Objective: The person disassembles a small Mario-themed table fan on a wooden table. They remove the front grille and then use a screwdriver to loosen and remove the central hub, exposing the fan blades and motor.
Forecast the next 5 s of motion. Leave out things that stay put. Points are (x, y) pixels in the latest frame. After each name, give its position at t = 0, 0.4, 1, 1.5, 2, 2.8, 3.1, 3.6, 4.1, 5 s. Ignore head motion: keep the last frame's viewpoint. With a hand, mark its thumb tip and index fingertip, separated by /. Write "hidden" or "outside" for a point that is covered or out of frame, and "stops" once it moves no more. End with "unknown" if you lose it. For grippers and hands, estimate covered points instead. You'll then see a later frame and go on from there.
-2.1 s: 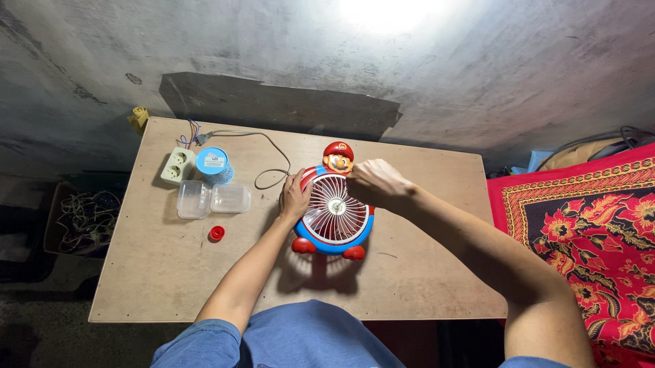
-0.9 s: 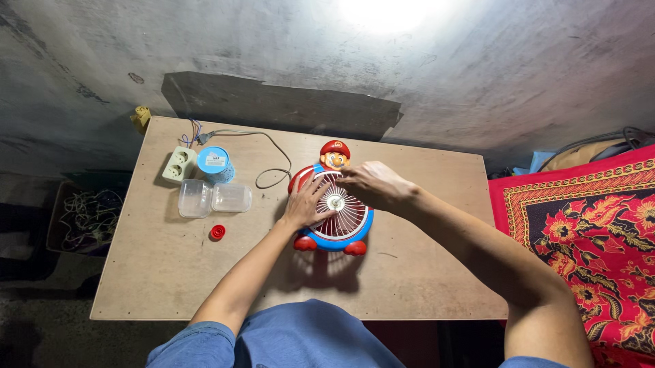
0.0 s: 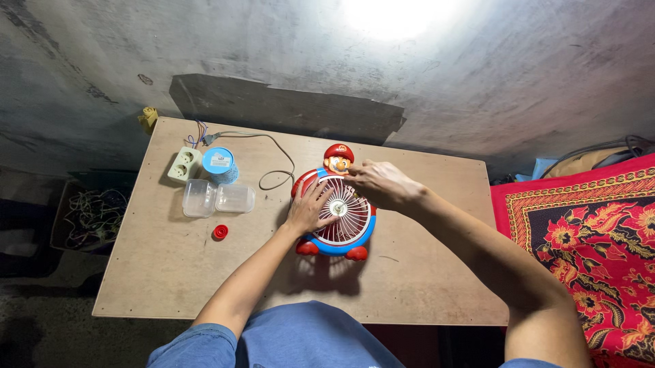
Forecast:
yellow and black screwdriver: hidden hidden hidden hidden hidden (346, 168) (359, 178) (358, 186) (360, 183) (368, 186)
left hand: (339, 221)/(331, 189) (339, 220)/(331, 188) (338, 220)/(342, 202) stops
right hand: (354, 189)/(342, 178) (351, 197)/(361, 182) (358, 198)/(342, 183) (355, 187)/(351, 179) (348, 189)/(353, 169) (340, 182)/(347, 163) (344, 186)/(360, 165) (345, 195)/(349, 173) (369, 184)/(361, 164) (359, 191)/(370, 170)

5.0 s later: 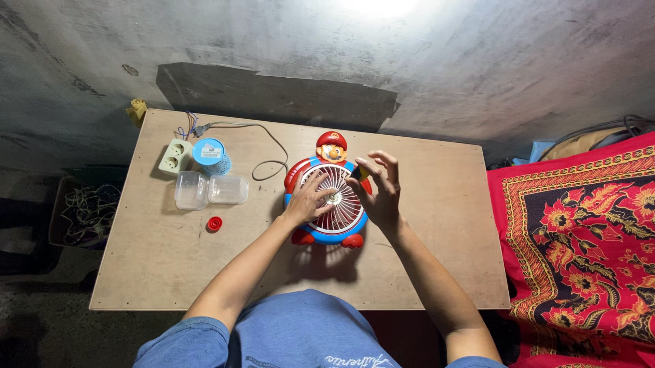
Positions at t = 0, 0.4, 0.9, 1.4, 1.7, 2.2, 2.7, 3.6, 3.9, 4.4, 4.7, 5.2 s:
right hand: (349, 181)/(358, 159) (366, 171)/(365, 150) (353, 173)/(362, 159) (347, 175)/(360, 160) (363, 168)/(365, 149) (351, 169)/(357, 156) (349, 174)/(361, 158) (355, 171)/(361, 156) (358, 171)/(360, 157) (361, 172)/(363, 153) (362, 169)/(368, 149) (365, 168)/(376, 147)

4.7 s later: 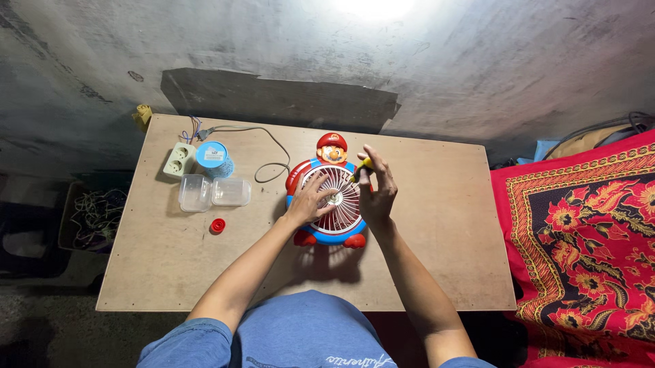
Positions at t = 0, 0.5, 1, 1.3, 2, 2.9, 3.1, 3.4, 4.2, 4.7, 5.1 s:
yellow and black screwdriver: (360, 170) (366, 169) (390, 169) (398, 170) (350, 162) (251, 187) (257, 186) (295, 179) (402, 196) (390, 204) (392, 202)
left hand: (334, 208)/(336, 193) (335, 208)/(336, 194) (336, 206)/(332, 186) (327, 192)/(318, 167) (281, 189)/(282, 187) (215, 195)/(207, 187) (222, 192)/(211, 183) (278, 202)/(282, 186) (372, 182)/(380, 154) (381, 193)/(376, 174) (378, 192)/(373, 173)
right hand: (362, 170)/(367, 149) (365, 169)/(376, 148) (405, 163)/(421, 145) (429, 164)/(447, 152) (377, 153)/(393, 139) (259, 185)/(262, 165) (269, 181)/(274, 162) (319, 171)/(333, 161) (401, 203)/(405, 193) (384, 211)/(394, 204) (382, 210)/(398, 198)

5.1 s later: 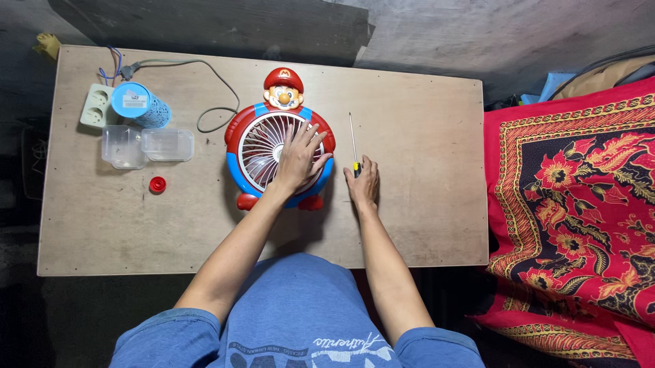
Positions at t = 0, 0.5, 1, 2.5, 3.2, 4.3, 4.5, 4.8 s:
yellow and black screwdriver: (356, 162) (341, 171) stops
left hand: (329, 156)/(324, 133) (282, 163)/(276, 134) (275, 175)/(272, 145) (150, 187)/(140, 173) (168, 173)/(158, 154) (275, 167)/(279, 148) (276, 167)/(282, 141) (270, 155)/(271, 130)
right hand: (345, 169)/(365, 155) (298, 161)/(300, 146) (284, 159)/(286, 149) (167, 189)/(164, 182) (176, 173)/(172, 156) (317, 168)/(313, 156) (315, 167)/(312, 155) (321, 147)/(329, 129)

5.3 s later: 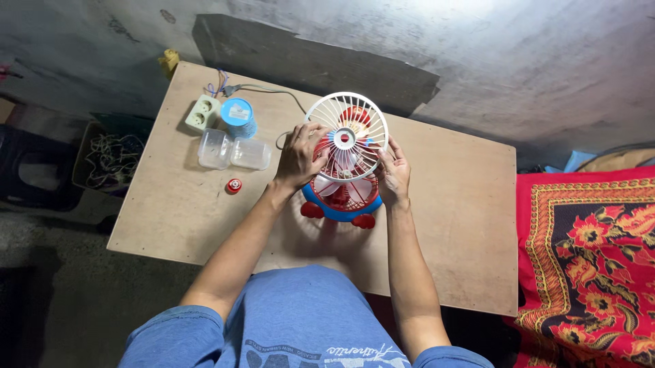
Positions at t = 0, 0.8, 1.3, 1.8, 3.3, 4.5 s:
yellow and black screwdriver: (398, 189) (398, 189) (398, 189) (398, 189) (401, 190) (375, 143)
white round fan grille: (345, 137) (204, 177) (185, 190) (167, 197) stops
left hand: (324, 151)/(325, 128) (185, 165)/(171, 156) (181, 184)/(158, 170) (209, 168)/(191, 152) (386, 190)/(390, 169) (327, 146)/(332, 137)
right hand: (382, 150)/(386, 135) (250, 177)/(250, 166) (221, 194)/(225, 188) (230, 179)/(234, 160) (401, 203)/(405, 190) (390, 144)/(401, 133)

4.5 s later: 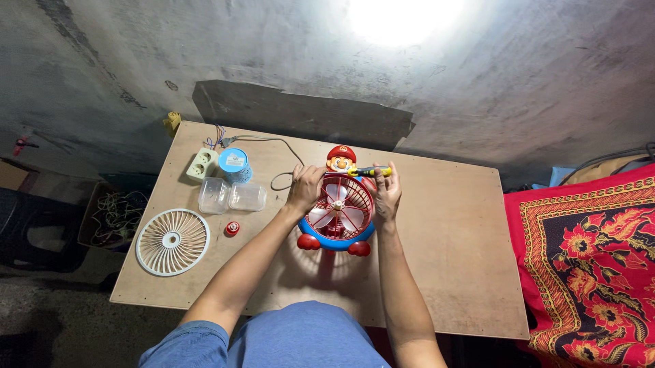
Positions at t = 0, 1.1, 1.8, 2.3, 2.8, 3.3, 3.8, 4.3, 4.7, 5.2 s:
yellow and black screwdriver: (364, 172) (382, 180) (377, 181) (370, 175) (361, 186) hidden hidden hidden (346, 181) (347, 183)
left hand: (322, 178)/(325, 170) (341, 215)/(344, 204) (342, 216)/(345, 204) (343, 210)/(345, 205) (341, 212)/(344, 200) (337, 217)/(336, 198) stops
right hand: (379, 171)/(389, 161) (370, 181)/(379, 172) (365, 183)/(374, 171) (358, 175)/(370, 167) (366, 183)/(367, 183) (356, 181)/(365, 175) (361, 192)/(349, 177) (361, 184)/(360, 176) (336, 187)/(344, 169) (342, 181)/(343, 154)

